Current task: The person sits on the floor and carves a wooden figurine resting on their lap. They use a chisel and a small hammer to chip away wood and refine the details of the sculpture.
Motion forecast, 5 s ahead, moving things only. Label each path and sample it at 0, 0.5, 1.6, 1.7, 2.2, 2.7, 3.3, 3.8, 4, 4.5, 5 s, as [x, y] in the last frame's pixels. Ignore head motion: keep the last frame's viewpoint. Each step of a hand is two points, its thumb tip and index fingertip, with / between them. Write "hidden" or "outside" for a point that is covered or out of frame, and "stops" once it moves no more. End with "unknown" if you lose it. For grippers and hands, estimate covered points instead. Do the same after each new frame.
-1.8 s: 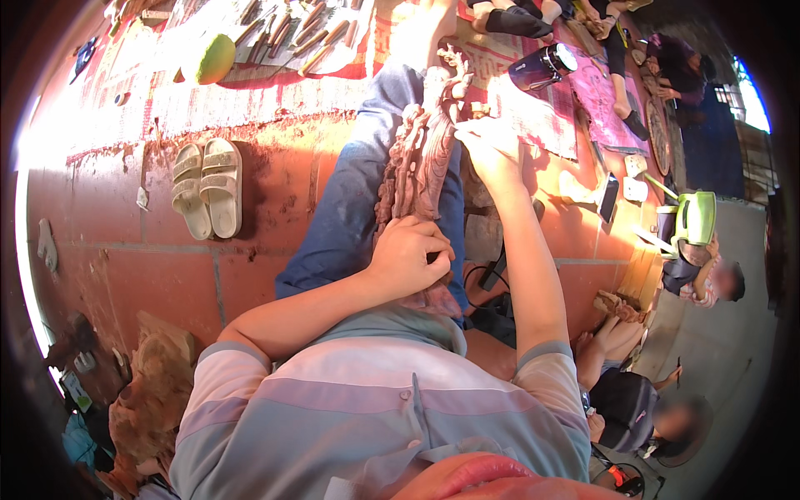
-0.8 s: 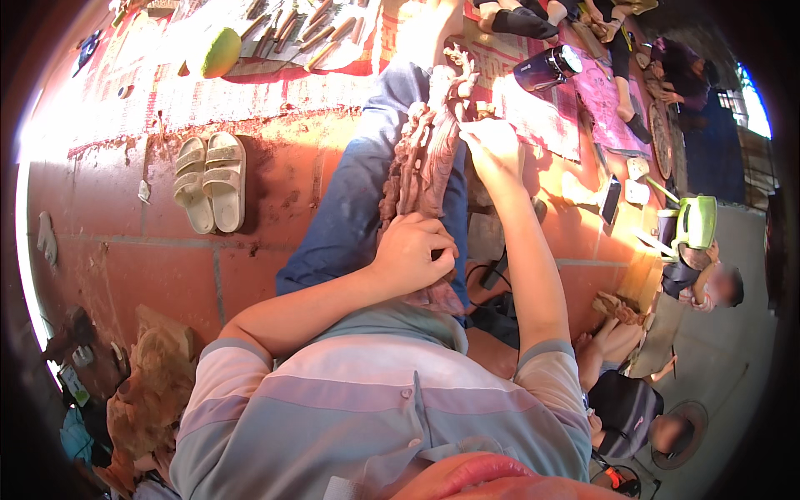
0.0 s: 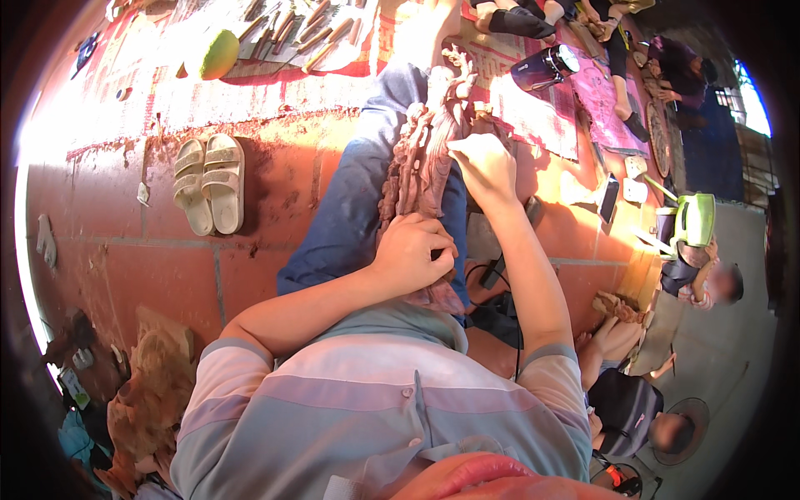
flat metal chisel: [478, 162] [476, 164] [455, 195] [467, 173] [458, 181] [473, 166] [473, 159] [469, 188] [505, 159] [483, 177] [469, 185]
left hand: [445, 254]/[449, 256] [442, 253]/[446, 255] [432, 250]/[439, 251] [432, 250]/[439, 251] [432, 251]/[439, 251] [432, 250]/[439, 250] [434, 251]/[439, 251] [436, 251]/[441, 254] [422, 254]/[422, 259] [406, 255]/[406, 262] [414, 254]/[414, 261]
right hand: [456, 148]/[454, 144] [455, 148]/[456, 147] [449, 160]/[447, 155] [453, 154]/[449, 150] [455, 150]/[451, 147] [454, 150]/[451, 146] [452, 153]/[451, 146] [454, 159]/[453, 154] [476, 147]/[477, 141] [458, 155]/[459, 147] [457, 152]/[458, 144]

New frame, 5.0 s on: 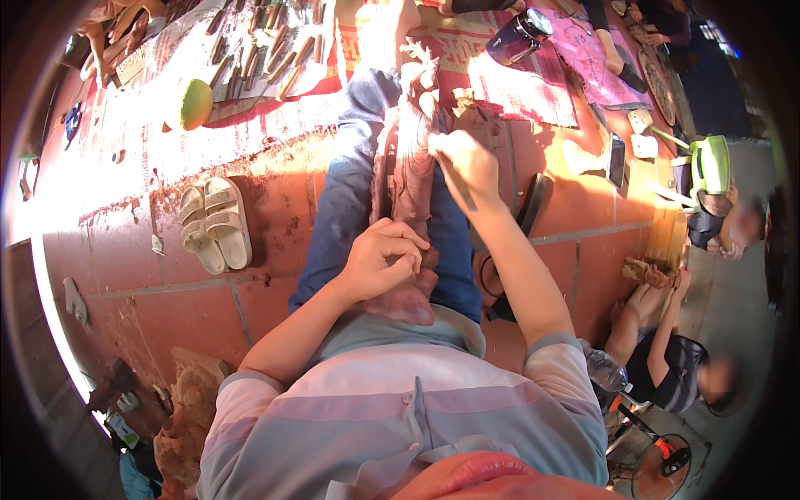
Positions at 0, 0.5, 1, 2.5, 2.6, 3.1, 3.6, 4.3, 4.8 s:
flat metal chisel: [455, 179] [461, 173] [445, 197] [444, 202] [452, 181] [452, 195] [459, 168] [491, 191] [453, 179]
left hand: [407, 262]/[410, 269] [401, 261]/[405, 268] [399, 261]/[401, 270] [399, 261]/[402, 267] [398, 261]/[401, 267] [399, 259]/[401, 268] [397, 259]/[398, 267] [424, 152]/[432, 120] [402, 284]/[414, 271]
right hand: [435, 148]/[435, 139] [434, 168]/[439, 159] [424, 159]/[432, 157] [425, 157]/[433, 160] [426, 153]/[433, 154] [427, 155]/[435, 157] [433, 143]/[438, 144] [469, 163]/[466, 169] [436, 150]/[444, 153]

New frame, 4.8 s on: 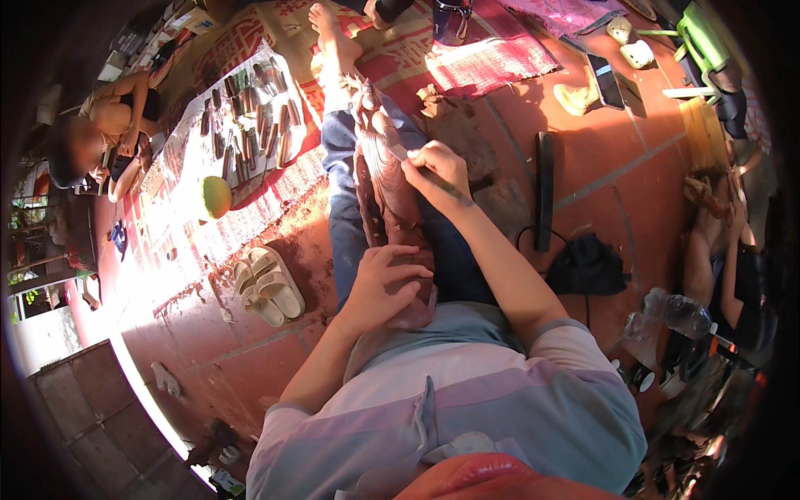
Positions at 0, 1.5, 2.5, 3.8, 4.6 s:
flat metal chisel: [434, 177] [403, 152] [429, 147] [422, 169] [468, 182]
left hand: [415, 292]/[425, 276] [367, 276]/[380, 245] [395, 284]/[393, 248] [395, 282]/[389, 247] [363, 252]/[353, 221]
right hand: [407, 159]/[415, 158] [380, 145]/[391, 143] [402, 136]/[409, 139] [395, 162]/[401, 161] [434, 171]/[438, 172]

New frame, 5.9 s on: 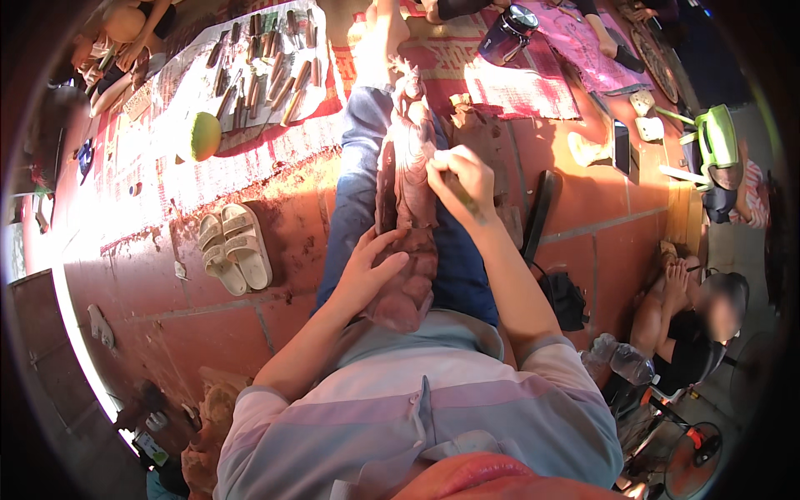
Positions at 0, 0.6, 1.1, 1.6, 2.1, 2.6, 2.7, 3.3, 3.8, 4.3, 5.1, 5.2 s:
flat metal chisel: [459, 191] [459, 201] [461, 180] [459, 194] [457, 199] [463, 180] [461, 199] [453, 203] [459, 186] [466, 172] [475, 200] [474, 191]
right hand: [433, 161]/[440, 161] [435, 163]/[440, 166] [436, 162]/[440, 160] [430, 173]/[437, 171] [434, 180]/[441, 177] [439, 163]/[446, 161] [439, 171]/[445, 170] [433, 170]/[439, 170] [437, 163]/[443, 161] [440, 155]/[446, 158] [444, 179]/[450, 179] [445, 169]/[452, 169]

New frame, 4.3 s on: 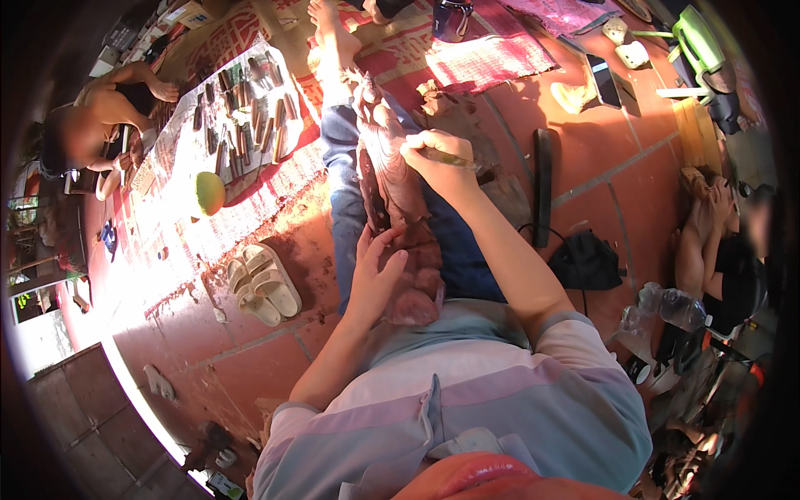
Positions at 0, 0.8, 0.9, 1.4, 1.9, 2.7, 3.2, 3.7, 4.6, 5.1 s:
flat metal chisel: [440, 156] [458, 181] [455, 172] [443, 165] [442, 158] [453, 174] [469, 172] [446, 163] [449, 171] [445, 178]
left hand: [403, 255]/[400, 230] [400, 255]/[397, 231] [400, 255]/[397, 231] [405, 256]/[400, 232] [408, 255]/[402, 229] [393, 243]/[382, 214] [413, 262]/[424, 245] [414, 272]/[404, 238] [419, 272]/[412, 243] [418, 272]/[412, 243]
right hand: [409, 148]/[416, 149] [421, 169]/[428, 168] [420, 160]/[426, 157] [416, 153]/[423, 152] [410, 150]/[416, 146] [428, 168]/[433, 165] [437, 161]/[440, 159] [412, 156]/[418, 153] [414, 160]/[421, 160] [416, 158]/[422, 157]

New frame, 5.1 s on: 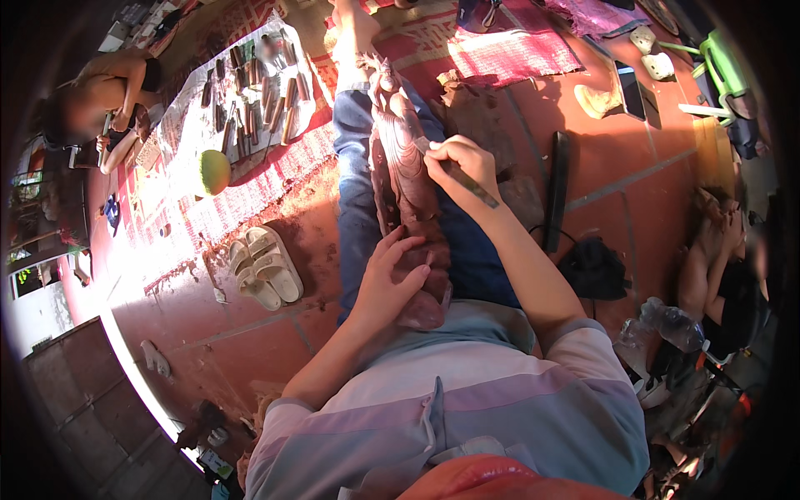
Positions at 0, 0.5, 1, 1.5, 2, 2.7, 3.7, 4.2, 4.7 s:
flat metal chisel: [460, 176] [468, 158] [460, 187] [461, 153] [479, 176] [463, 133] [458, 140] [455, 141] [443, 169]
left hand: [425, 271]/[420, 241] [425, 272]/[419, 241] [424, 272]/[419, 240] [425, 272]/[420, 239] [424, 266]/[411, 228] [403, 239]/[392, 213] [411, 243]/[403, 215] [408, 242]/[401, 214] unknown
right hand: [431, 153]/[438, 153] [433, 147]/[441, 147] [430, 160]/[440, 162] [430, 146]/[438, 147] [444, 170]/[448, 170] [430, 132]/[438, 132] [427, 143]/[438, 145] [426, 141]/[438, 143] [422, 155]/[436, 157]

